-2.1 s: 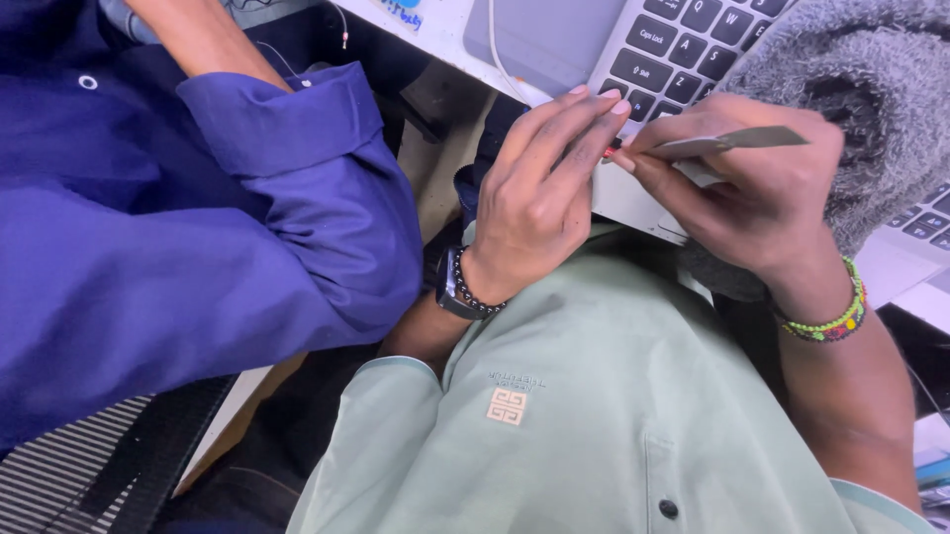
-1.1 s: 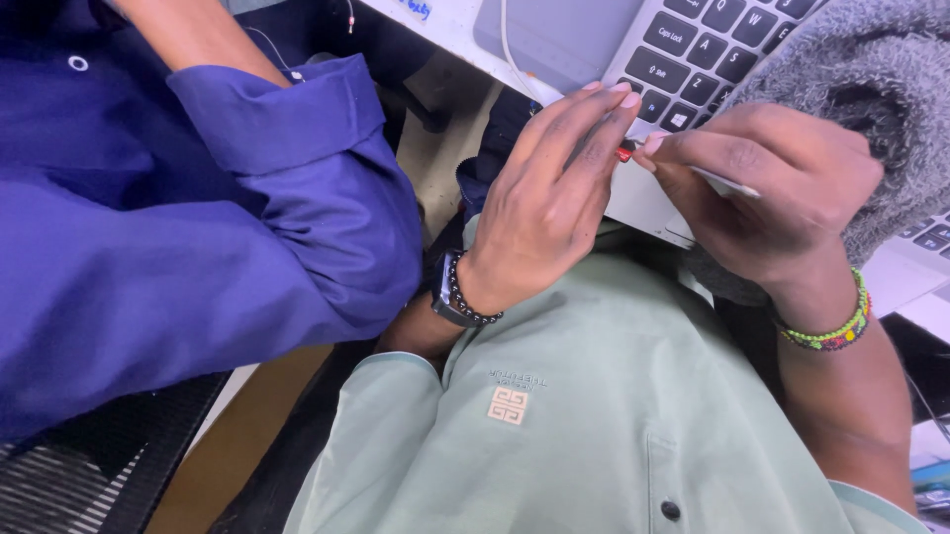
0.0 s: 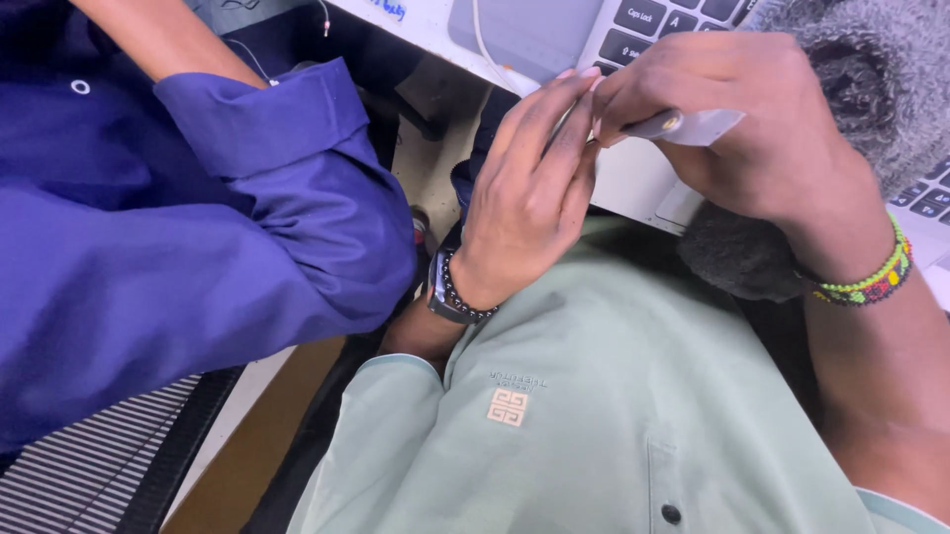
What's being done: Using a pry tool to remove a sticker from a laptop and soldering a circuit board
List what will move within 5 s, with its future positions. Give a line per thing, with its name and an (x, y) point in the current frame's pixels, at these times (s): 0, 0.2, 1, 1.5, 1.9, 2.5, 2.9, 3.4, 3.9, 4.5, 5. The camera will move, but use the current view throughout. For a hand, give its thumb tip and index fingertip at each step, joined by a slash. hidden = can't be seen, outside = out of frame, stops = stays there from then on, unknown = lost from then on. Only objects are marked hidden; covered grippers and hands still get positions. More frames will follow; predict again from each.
flat metal pry tool: (661, 125) (657, 121) (659, 112) (664, 98) (682, 109) (690, 96) (712, 117) (724, 109) (723, 112) (731, 120) (722, 149)
right hand: (637, 84)/(614, 126) (643, 85)/(610, 122) (607, 119)/(599, 108) (616, 104)/(609, 104) (653, 99)/(608, 111) (614, 97)/(618, 101) (613, 104)/(623, 119) (622, 103)/(644, 123) (601, 106)/(648, 132) (616, 115)/(656, 131) (628, 123)/(656, 145)

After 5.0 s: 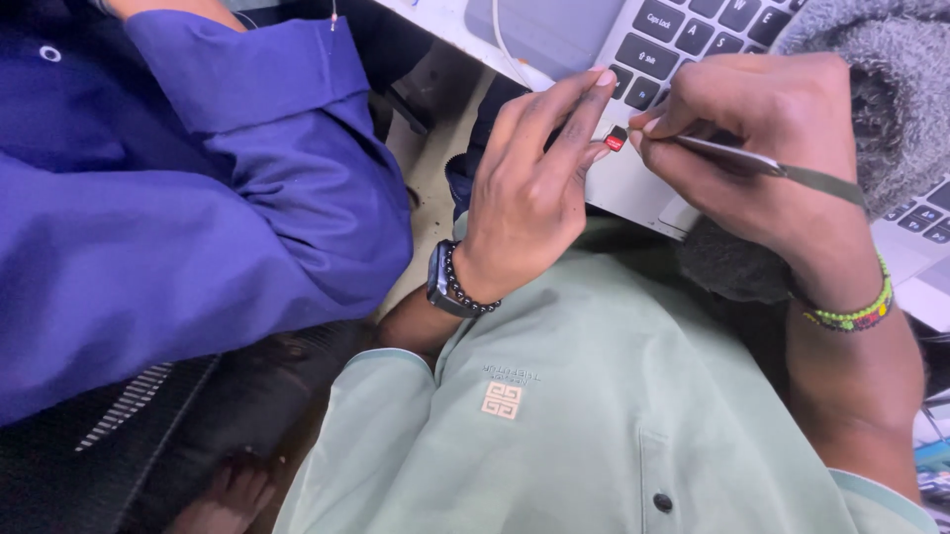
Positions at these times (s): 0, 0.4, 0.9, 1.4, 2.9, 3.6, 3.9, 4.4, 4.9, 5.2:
flat metal pry tool: (739, 157) (748, 192) (748, 204) (743, 205) (683, 222) (706, 236) (686, 230) (654, 235) (632, 240) (632, 238)
left hand: (593, 130)/(609, 79) (559, 132)/(606, 84) (557, 144)/(610, 80) (558, 143)/(610, 77) (611, 113)/(615, 63) (592, 124)/(610, 72) (591, 117)/(609, 69) (560, 119)/(601, 57) stops
right hand: (646, 126)/(674, 149) (648, 126)/(680, 159) (643, 135)/(680, 164) (642, 136)/(674, 165) (652, 161)/(656, 167) (627, 177)/(638, 180) (615, 175)/(625, 171) (602, 150)/(621, 169) (591, 158)/(616, 173) (590, 159)/(612, 171)

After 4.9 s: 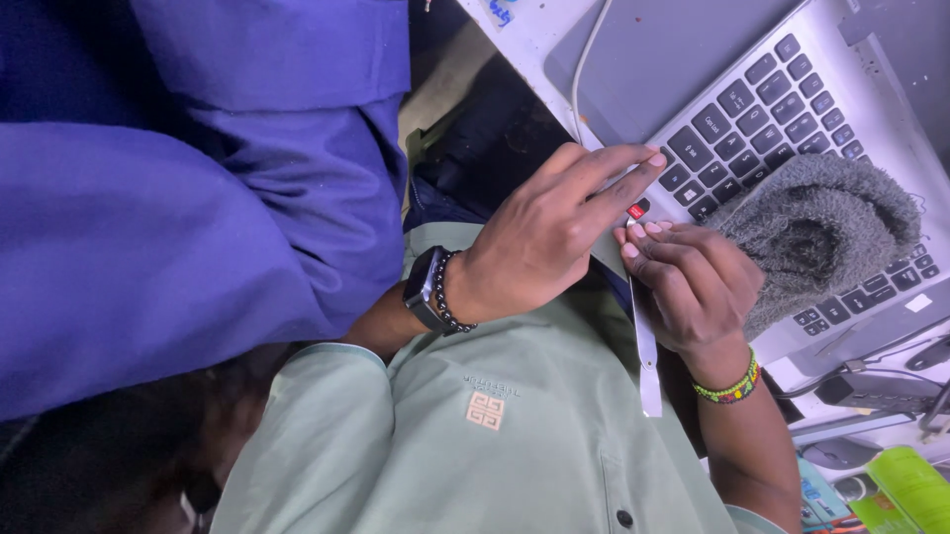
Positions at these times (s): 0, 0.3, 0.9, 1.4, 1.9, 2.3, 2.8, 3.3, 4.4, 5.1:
flat metal pry tool: (643, 323) (644, 321) (618, 314) (600, 307) (577, 295) (582, 294) (581, 283) (582, 285) (598, 278) (802, 213)
left hand: (594, 196)/(657, 160) (589, 195)/(658, 159) (593, 197)/(659, 158) (608, 190)/(657, 159) (618, 193)/(655, 162) (588, 224)/(641, 225) (603, 291)/(617, 263) (602, 274)/(615, 257) (622, 264)/(634, 247) (627, 205)/(662, 171)
right hand: (619, 242)/(635, 259) (618, 243)/(632, 256) (620, 239)/(628, 255) (611, 233)/(610, 243) (610, 229)/(606, 244) (641, 238)/(615, 258) (616, 217)/(608, 234) (599, 233)/(615, 223) (623, 234)/(623, 215) (694, 184)/(700, 198)

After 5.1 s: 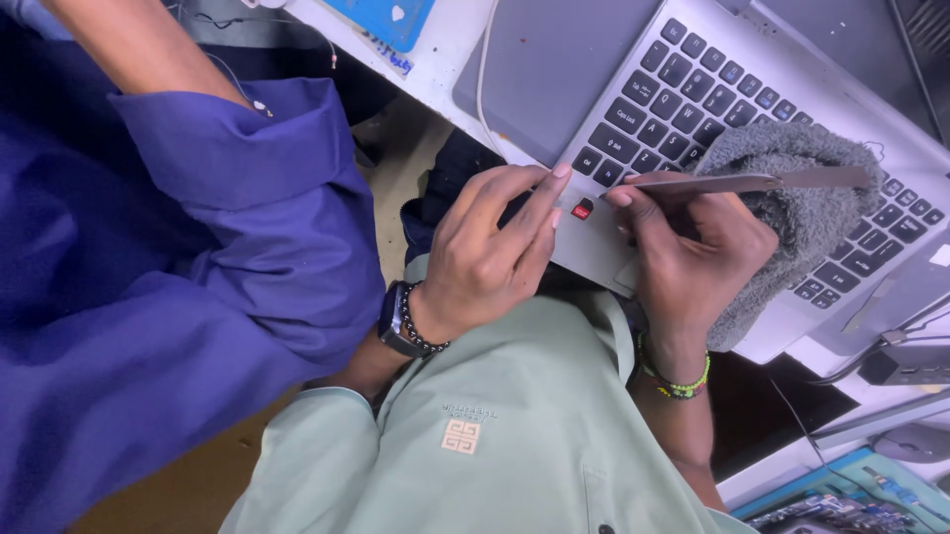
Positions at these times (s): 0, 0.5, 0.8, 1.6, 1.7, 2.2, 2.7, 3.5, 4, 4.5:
flat metal pry tool: (730, 182) (709, 176) (724, 197) (714, 210) (698, 214) (690, 228) (691, 197) (686, 353) (625, 328) (634, 327)
left hand: (553, 206)/(569, 168) (594, 272)/(583, 179) (592, 269)/(582, 177) (586, 271)/(576, 183) (586, 270)/(574, 183) (588, 273)/(572, 185) (584, 271)/(570, 184) (592, 287)/(569, 195) (579, 252)/(573, 189) (576, 245)/(565, 182)
right hand: (619, 175)/(632, 187) (601, 179)/(620, 215) (616, 177)/(628, 186) (605, 186)/(621, 195) (602, 185)/(613, 197) (603, 184)/(604, 204) (589, 182)/(600, 195) (635, 270)/(654, 301) (589, 268)/(611, 277) (589, 260)/(610, 277)

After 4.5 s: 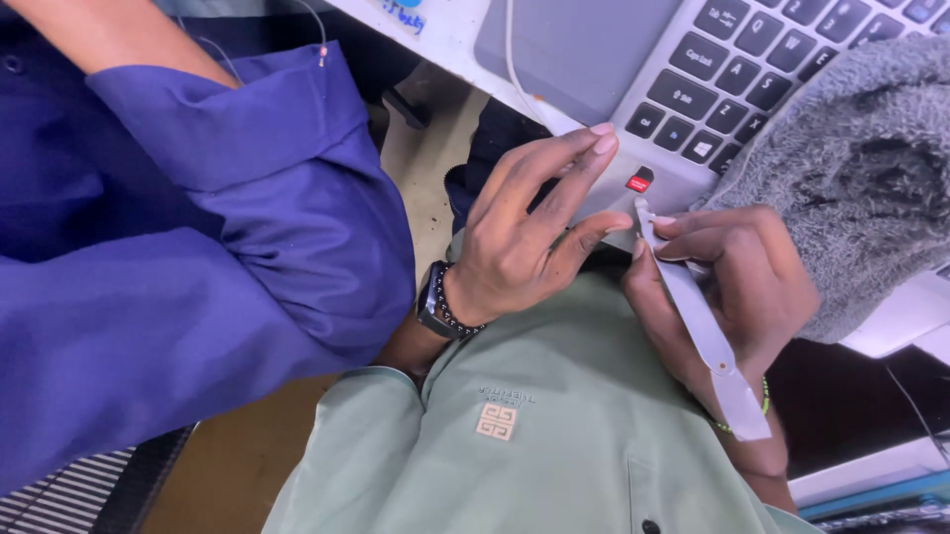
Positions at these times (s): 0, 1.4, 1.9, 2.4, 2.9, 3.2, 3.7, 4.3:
flat metal pry tool: (698, 319) (685, 300) (701, 300) stops
left hand: (624, 222)/(608, 144) (582, 182)/(600, 144) (589, 180)/(604, 144) stops

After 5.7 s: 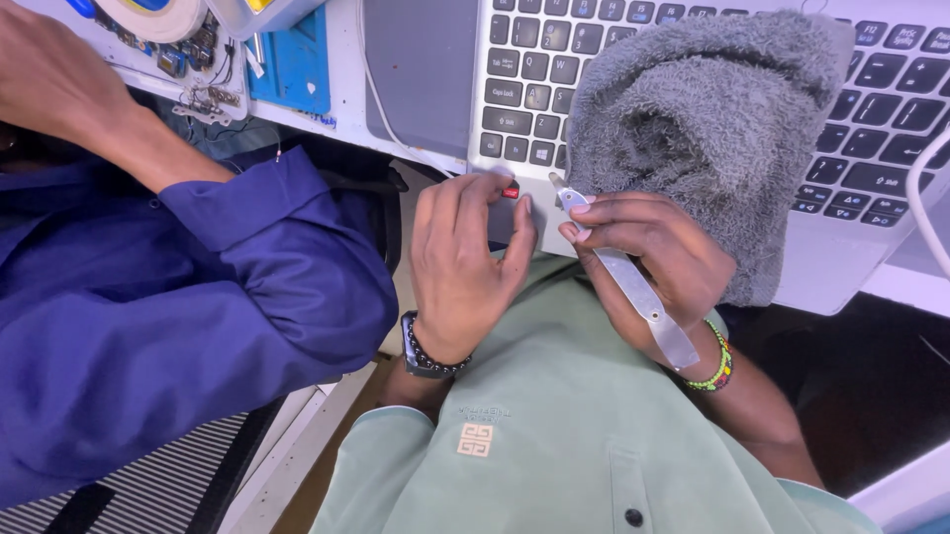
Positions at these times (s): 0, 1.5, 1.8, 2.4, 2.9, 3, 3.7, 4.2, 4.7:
flat metal pry tool: (628, 279) (627, 243) (608, 237) (586, 168) (576, 178) (579, 182) (582, 196) (583, 190) (586, 189)
left hand: (521, 197)/(505, 180) (528, 209)/(500, 196) (522, 212)/(499, 189) (518, 215)/(496, 193) (516, 216)/(498, 198) (516, 213)/(498, 196) (568, 278)/(485, 177) (570, 277)/(500, 179) (570, 275)/(503, 181)
right hand: (567, 236)/(583, 239) (560, 211)/(577, 217) (542, 206)/(548, 213) (528, 178)/(522, 171) (523, 185)/(533, 185) (523, 187)/(532, 183) (524, 200)/(536, 195) (524, 191)/(534, 191) (529, 191)/(537, 194)

